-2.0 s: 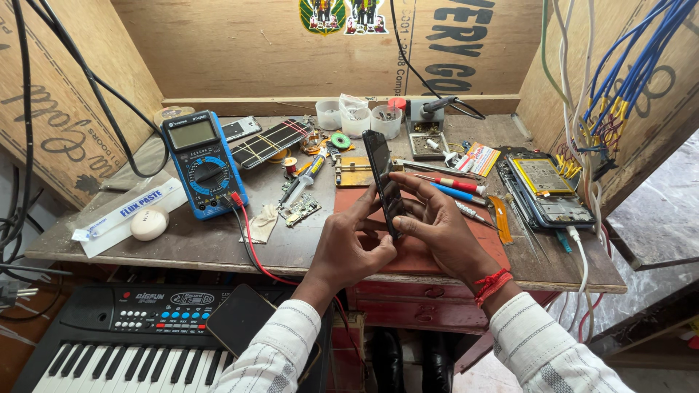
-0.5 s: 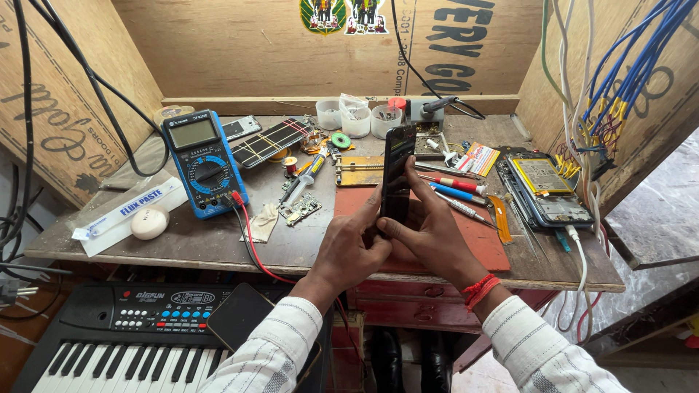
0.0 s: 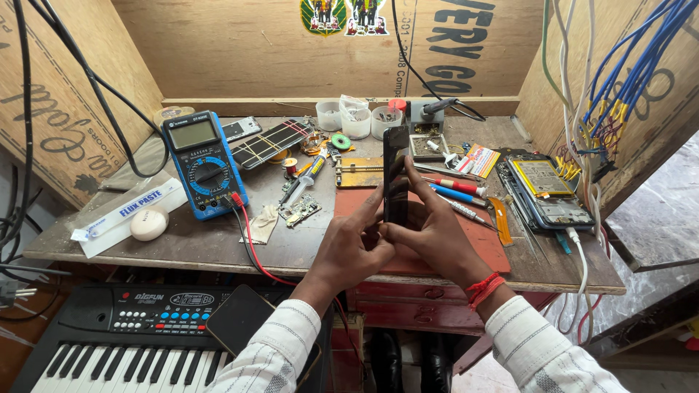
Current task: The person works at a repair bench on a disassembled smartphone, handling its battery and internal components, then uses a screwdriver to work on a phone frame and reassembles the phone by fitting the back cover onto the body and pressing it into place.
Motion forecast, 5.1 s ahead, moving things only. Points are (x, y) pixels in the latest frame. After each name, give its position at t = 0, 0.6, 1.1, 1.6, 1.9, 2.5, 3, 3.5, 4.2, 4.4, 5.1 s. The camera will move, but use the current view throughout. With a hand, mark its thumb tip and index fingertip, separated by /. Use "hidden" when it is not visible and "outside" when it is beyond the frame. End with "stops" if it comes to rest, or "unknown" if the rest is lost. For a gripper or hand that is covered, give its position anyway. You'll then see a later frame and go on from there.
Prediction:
black smartphone: (395, 175) (398, 173) (397, 172) (396, 174) (397, 175) (401, 178) (401, 176) (404, 177) (396, 184) (396, 190) (397, 194)
left hand: (384, 239)/(384, 179) (388, 236)/(387, 184) (385, 237)/(385, 188) (383, 237)/(385, 185) (383, 237)/(385, 185) (386, 237)/(387, 188) (386, 233)/(390, 187) (382, 234)/(388, 189) (404, 245)/(387, 179) (408, 245)/(383, 174) (394, 223)/(384, 182)
right hand: (386, 229)/(407, 156) (395, 214)/(411, 161) (386, 225)/(411, 161) (383, 229)/(408, 159) (384, 230)/(410, 160) (384, 230)/(420, 154) (383, 231)/(417, 154) (383, 231)/(422, 155) (407, 205)/(404, 168) (412, 204)/(399, 183) (387, 227)/(398, 176)

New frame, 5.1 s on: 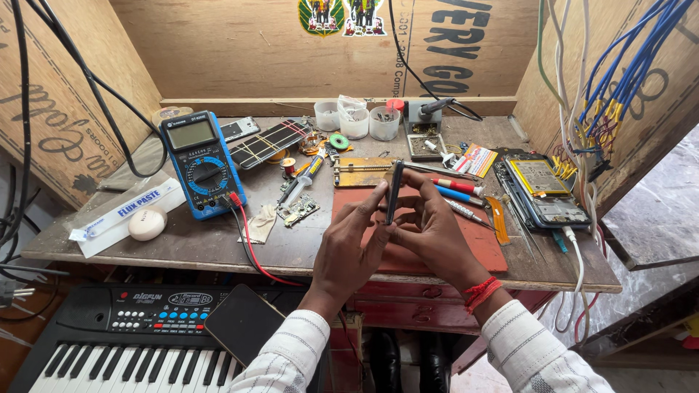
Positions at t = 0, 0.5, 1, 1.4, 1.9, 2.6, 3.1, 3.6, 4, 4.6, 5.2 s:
black smartphone: (394, 193) (408, 202) (410, 209) (395, 220) (381, 227) (381, 229) (380, 231) (397, 225) (398, 223) (393, 236) (392, 228)
left hand: (392, 222)/(381, 181) (391, 224)/(393, 193) (384, 238)/(396, 202) (378, 244)/(382, 220) (372, 253)/(373, 238) (372, 255)/(368, 250) (370, 258)/(363, 253) (376, 266)/(383, 227) (378, 261)/(391, 222) (380, 245)/(386, 238) (385, 251)/(387, 227)
right hand: (385, 226)/(395, 176) (387, 229)/(417, 153) (383, 233)/(420, 153) (384, 238)/(395, 170) (380, 238)/(379, 177) (375, 236)/(382, 195) (377, 235)/(389, 204) (379, 241)/(397, 171) (378, 240)/(397, 173) (375, 240)/(394, 207) (380, 241)/(387, 197)

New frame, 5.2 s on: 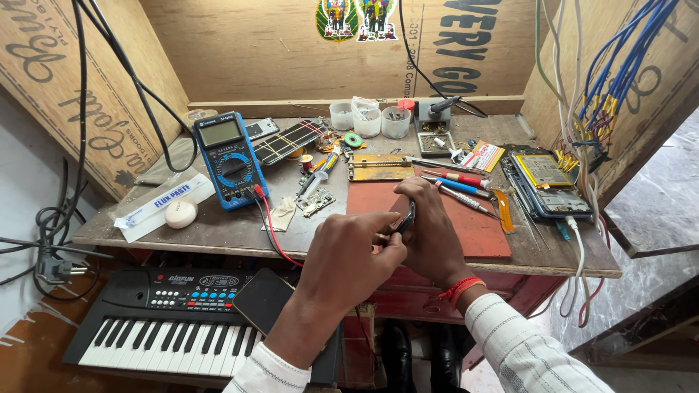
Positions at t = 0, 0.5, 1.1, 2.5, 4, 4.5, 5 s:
black smartphone: (403, 218) (401, 222) (399, 226) (390, 227) (420, 176) (409, 176) (409, 177)
left hand: (396, 237)/(398, 216) (391, 244)/(388, 241) (391, 252)/(388, 236) (386, 250)/(389, 221) (408, 227)/(407, 191) (403, 227)/(411, 205) (402, 226)/(409, 212)
right hand: (391, 232)/(398, 190) (398, 232)/(396, 196) (394, 236)/(391, 202) (400, 232)/(389, 178) (418, 197)/(428, 149) (403, 218)/(418, 151) (406, 224)/(417, 150)

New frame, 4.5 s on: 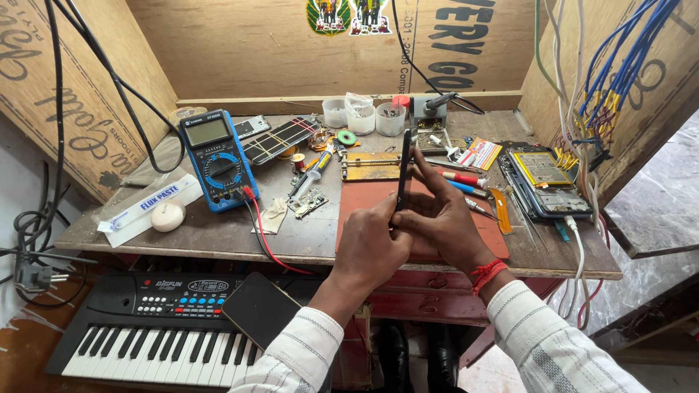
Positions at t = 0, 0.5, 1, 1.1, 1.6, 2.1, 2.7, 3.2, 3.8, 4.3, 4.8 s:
black smartphone: (404, 175) (404, 176) (402, 177) (396, 176) (387, 180) (391, 178) (392, 178) (404, 165) (410, 164) (410, 167) (410, 171)
left hand: (399, 228)/(407, 204) (398, 227)/(404, 212) (398, 227)/(407, 200) (392, 229)/(397, 203) (386, 226)/(384, 189) (393, 225)/(390, 188) (393, 224)/(389, 188) (389, 232)/(397, 189) (404, 217)/(403, 187) (405, 221)/(400, 191) (405, 223)/(405, 198)
right hand: (398, 218)/(414, 149) (402, 224)/(412, 148) (398, 221)/(411, 148) (395, 223)/(405, 151) (390, 238)/(394, 162) (384, 244)/(398, 157) (386, 237)/(402, 154) (399, 221)/(410, 150) (407, 206)/(414, 154) (404, 217)/(417, 151) (408, 223)/(417, 153)

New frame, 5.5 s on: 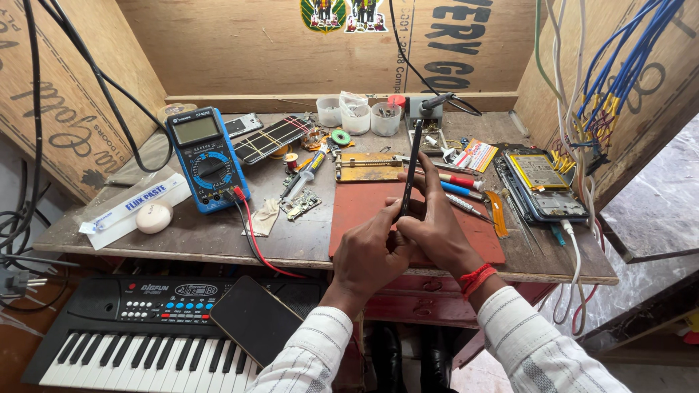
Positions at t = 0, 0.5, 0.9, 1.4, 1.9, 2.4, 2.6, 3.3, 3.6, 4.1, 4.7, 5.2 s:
black smartphone: (412, 169) (416, 171) (416, 171) (411, 172) (415, 166) (417, 165) (417, 166) (417, 162) (405, 183) (408, 177) (403, 185) (402, 198)
metal tweezers: (454, 168) (454, 168) (454, 168) (454, 168) (454, 168) (454, 168) (454, 168) (454, 168) (454, 168) (454, 168) (454, 168) (422, 145)
left hand: (400, 232)/(400, 201) (402, 230)/(400, 197) (398, 232)/(398, 195) (397, 223)/(396, 192) (400, 227)/(400, 191) (399, 222)/(399, 189) (399, 222)/(399, 189) (404, 218)/(399, 187) (400, 211)/(394, 184) (389, 205)/(383, 191) (382, 207)/(378, 194) (388, 216)/(384, 204)
right hand: (403, 221)/(419, 151) (396, 218)/(426, 149) (396, 217)/(427, 150) (396, 221)/(428, 149) (409, 205)/(425, 151) (417, 185)/(420, 157) (417, 184)/(417, 159) (407, 194)/(418, 154) (402, 200)/(411, 157) (416, 186)/(421, 158) (453, 166)/(454, 156) (449, 172)/(447, 167)

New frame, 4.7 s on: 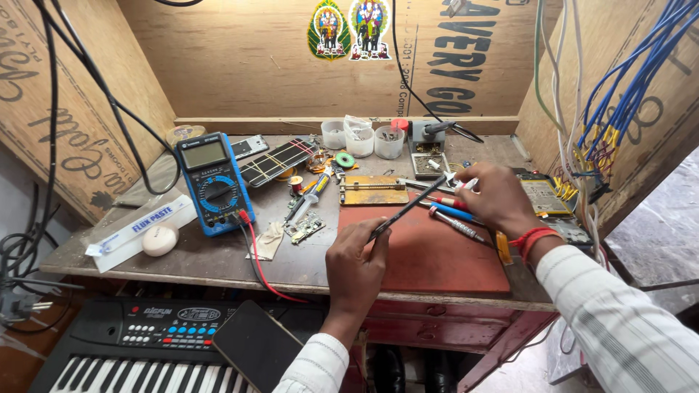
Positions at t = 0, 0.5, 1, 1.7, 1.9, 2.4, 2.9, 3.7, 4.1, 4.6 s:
black smartphone: (406, 209) (405, 221) (405, 223) (400, 221) (402, 222) (403, 223) (403, 224) (403, 223) (403, 224) (398, 227)
metal tweezers: (428, 186) (425, 185) (429, 184) (476, 208) (469, 253) (456, 263) (457, 261) (462, 258) (468, 216) (447, 186)
left hand: (386, 231)/(382, 218) (391, 239)/(387, 227) (392, 243)/(388, 233) (387, 237)/(380, 227) (389, 239)/(383, 230) (391, 241)/(388, 230) (391, 241)/(388, 231) (392, 242)/(389, 232) (394, 243)/(390, 229) (391, 240)/(387, 225)
right hand: (456, 188)/(457, 178) (452, 194)/(450, 189) (454, 183)/(445, 180) (452, 221)/(463, 210) (442, 244)/(455, 236) (427, 257)/(430, 238) (432, 252)/(433, 237) (434, 250)/(431, 236) (432, 228)/(430, 217) (416, 210)/(416, 206)

